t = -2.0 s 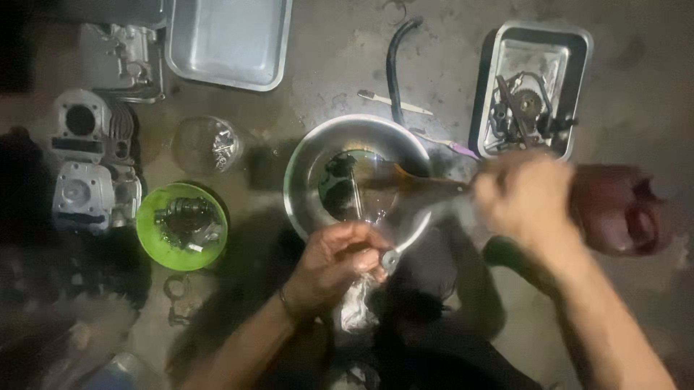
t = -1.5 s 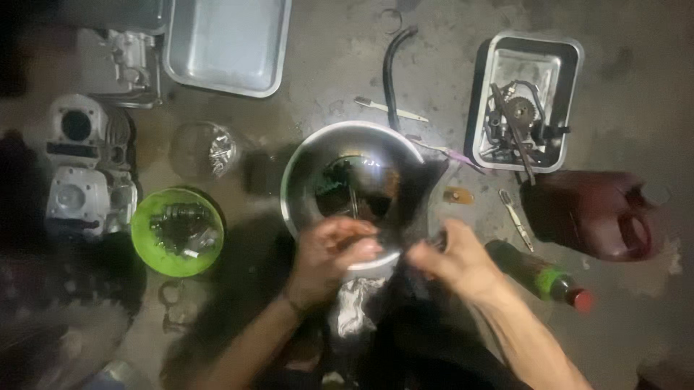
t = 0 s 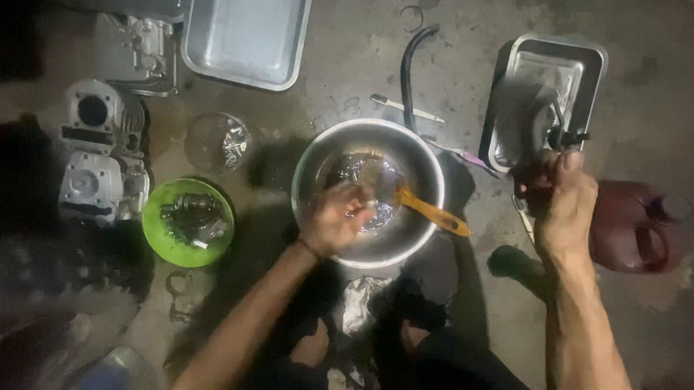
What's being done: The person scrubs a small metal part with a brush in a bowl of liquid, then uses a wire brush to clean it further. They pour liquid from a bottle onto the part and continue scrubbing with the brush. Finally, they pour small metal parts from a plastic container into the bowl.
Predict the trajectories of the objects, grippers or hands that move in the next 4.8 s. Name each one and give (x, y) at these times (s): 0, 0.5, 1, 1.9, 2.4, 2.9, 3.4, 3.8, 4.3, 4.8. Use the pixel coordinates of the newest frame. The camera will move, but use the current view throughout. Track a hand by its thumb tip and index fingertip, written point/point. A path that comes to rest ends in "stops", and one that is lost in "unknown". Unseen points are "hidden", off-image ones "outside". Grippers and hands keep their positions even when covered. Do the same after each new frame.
wire brush with red handle: (539, 152) (495, 195) (451, 270) (503, 191) (458, 284) (495, 192) (465, 256) (455, 238) (496, 215) (452, 254)
small metal engine valve: (369, 205) (397, 240) (405, 257) (401, 240) (411, 249) (392, 246) (400, 244) (396, 247) (391, 250) (398, 251)
left hand: (373, 212)/(372, 197) (397, 248)/(399, 229) (401, 256)/(403, 258) (414, 266)/(412, 217) (413, 270)/(417, 232) (409, 272)/(405, 230) (417, 267)/(409, 226) (404, 283)/(408, 239) (403, 261)/(402, 227) (406, 274)/(407, 236)
right hand: (566, 160)/(531, 190) (517, 172)/(528, 203) (493, 213)/(495, 220) (533, 182)/(542, 209) (502, 230)/(493, 242) (527, 188)/(530, 209) (509, 208)/(512, 235) (489, 214)/(494, 226) (529, 195)/(536, 215) (483, 219)/(492, 236)

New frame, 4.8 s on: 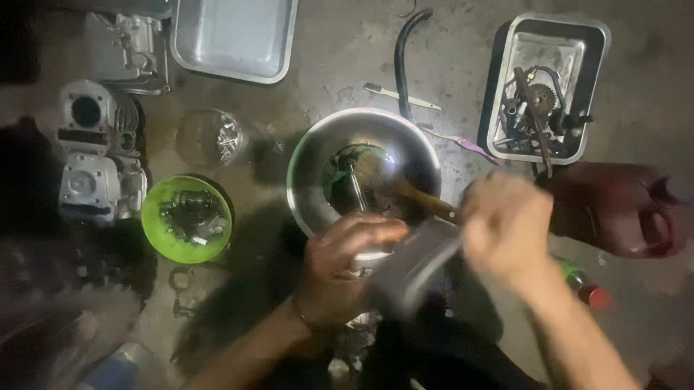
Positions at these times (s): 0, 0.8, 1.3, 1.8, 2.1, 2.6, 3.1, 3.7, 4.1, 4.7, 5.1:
wire brush with red handle: (447, 249) (455, 279) (473, 241) (492, 220) (472, 238) (485, 202) (438, 278) (449, 247) (473, 232) (503, 186) (449, 286)
small metal engine valve: (389, 247) (400, 249) (400, 256) (399, 264) (392, 255) (396, 247) (402, 245) hidden hidden (391, 245) (405, 251)
left hand: (396, 270)/(399, 231) (396, 258)/(398, 235) (407, 277)/(394, 245) (415, 279)/(398, 244) (409, 277)/(394, 248) (411, 263)/(392, 249) (411, 258)/(402, 230) (410, 285)/(406, 244) (407, 265)/(394, 238) (405, 264)/(393, 239) (403, 265)/(404, 231)
right hand: (477, 213)/(487, 230) (506, 216)/(503, 235) (506, 206)/(512, 224) (517, 207)/(526, 217) (499, 206)/(505, 219) (516, 185)/(529, 201) (492, 215)/(491, 229) (484, 213)/(491, 217) (501, 196)/(510, 213) (533, 181)/(538, 197) (494, 220)/(491, 234)

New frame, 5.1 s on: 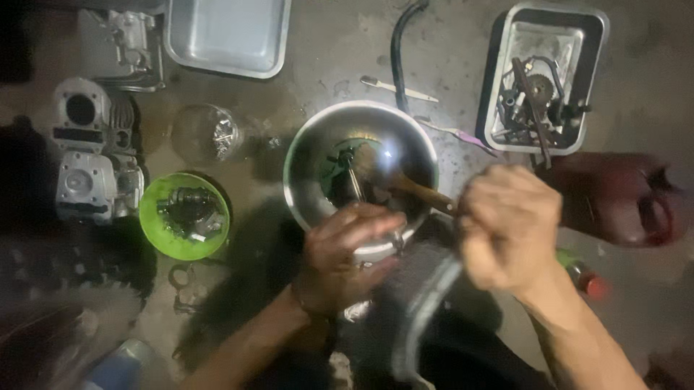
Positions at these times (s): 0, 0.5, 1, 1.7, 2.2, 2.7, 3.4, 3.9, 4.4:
wire brush with red handle: (444, 276) (462, 264) (456, 230) (482, 187) (475, 202) (479, 197) (457, 235) (473, 223) (485, 193)
small metal engine valve: (397, 242) (394, 241) (382, 242) (385, 238) (381, 247) (390, 251) (391, 249) (391, 247) (379, 242)
left hand: (395, 256)/(396, 221) (400, 265)/(399, 226) (395, 261)/(383, 228) (400, 263)/(386, 218) (394, 259)/(382, 226) (400, 262)/(379, 243) (396, 240)/(392, 206) (402, 265)/(393, 228) (396, 251)/(385, 230)
right hand: (487, 208)/(485, 222) (502, 207)/(506, 220) (486, 195)/(496, 206) (517, 178)/(526, 194) (498, 187)/(505, 204) (495, 193)/(492, 205) (498, 188)/(499, 203) (508, 193)/(516, 211) (513, 170)/(516, 180)

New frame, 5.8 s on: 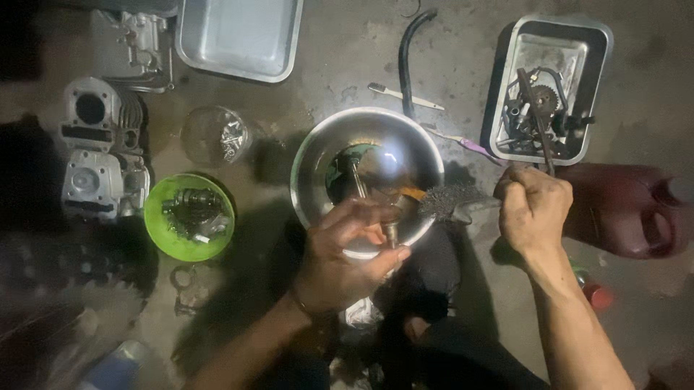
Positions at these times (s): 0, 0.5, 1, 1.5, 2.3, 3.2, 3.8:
wire brush with red handle: (484, 203) (485, 199) (485, 200) (500, 211) (504, 177) (475, 266) (475, 189)
small metal engine valve: (391, 234) (388, 222) (396, 222) (396, 239) (405, 208) (408, 234) (388, 234)
left hand: (405, 248)/(399, 212) (400, 244)/(395, 193) (407, 242)/(403, 198) (407, 255)/(402, 216) (419, 223)/(407, 177) (410, 259)/(406, 228) (406, 267)/(403, 212)
right hand: (515, 186)/(521, 201) (516, 188)/(513, 205) (517, 187)/(506, 198) (501, 195)/(501, 208) (528, 163)/(532, 182) (490, 201)/(485, 215) (493, 184)/(494, 200)

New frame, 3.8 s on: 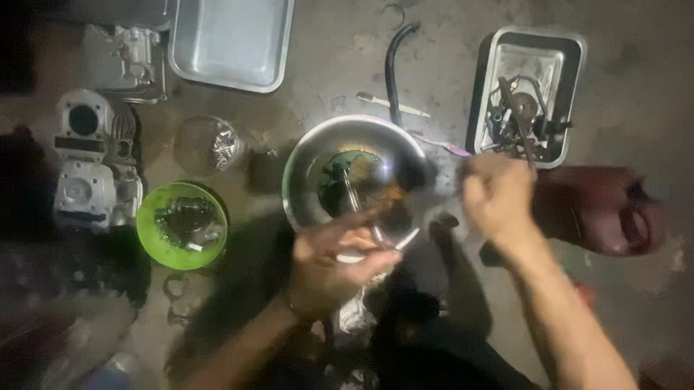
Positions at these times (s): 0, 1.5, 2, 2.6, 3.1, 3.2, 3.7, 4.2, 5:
wire brush with red handle: (447, 184) (476, 186) (482, 193) (453, 195) stops
green plastic bottle with red cap: (504, 258) (504, 258) (504, 258) (551, 269) (565, 282) (580, 254) (570, 266) (563, 270) (562, 275)
small metal engine valve: (378, 235) (378, 225) (373, 238) (389, 246) (377, 227) (379, 222) (390, 224) (383, 219) (383, 219)
left hand: (397, 266)/(392, 213) (396, 245)/(387, 199) (388, 249)/(385, 211) (399, 252)/(396, 232) (386, 235)/(382, 220) (387, 232)/(384, 214) (394, 231)/(393, 212) (392, 223)/(389, 216) (389, 225)/(392, 219)
right hand: (479, 185)/(481, 201) (518, 178)/(519, 195) (510, 166)/(505, 175) (497, 248)/(516, 225) (568, 273)/(548, 271) (592, 248)/(576, 239) (648, 246)/(575, 248) (656, 250)/(576, 259) (644, 272)/(549, 255)

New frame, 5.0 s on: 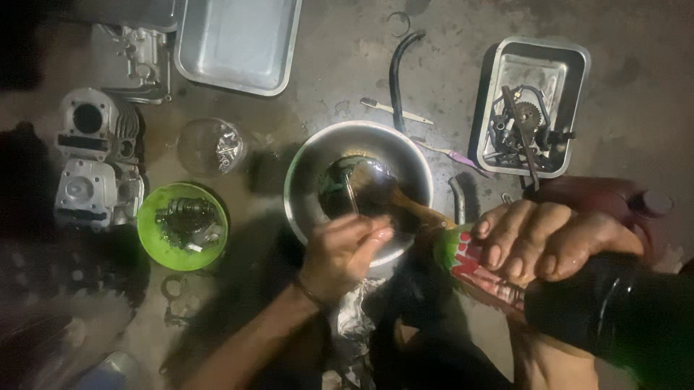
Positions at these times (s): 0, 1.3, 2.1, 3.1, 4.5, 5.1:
orange-handled paintbrush: (402, 200) (402, 200) (402, 200) (380, 213) (409, 224) (421, 223)
green plastic bottle with red cap: (558, 290) (538, 276) stops
small metal engine valve: (381, 227) (359, 204) (345, 230) (373, 250) (358, 221) (355, 216)
left hand: (387, 233)/(390, 227) (360, 214)/(359, 203) (387, 272)/(376, 230) (371, 245)/(376, 242) (355, 222)/(351, 205) (340, 203)/(336, 200)
right hand: (638, 290)/(546, 270) (518, 259)/(525, 251) (512, 159)/(524, 142) (381, 245)/(385, 225) (370, 205)/(377, 209) (394, 208)/(401, 213)

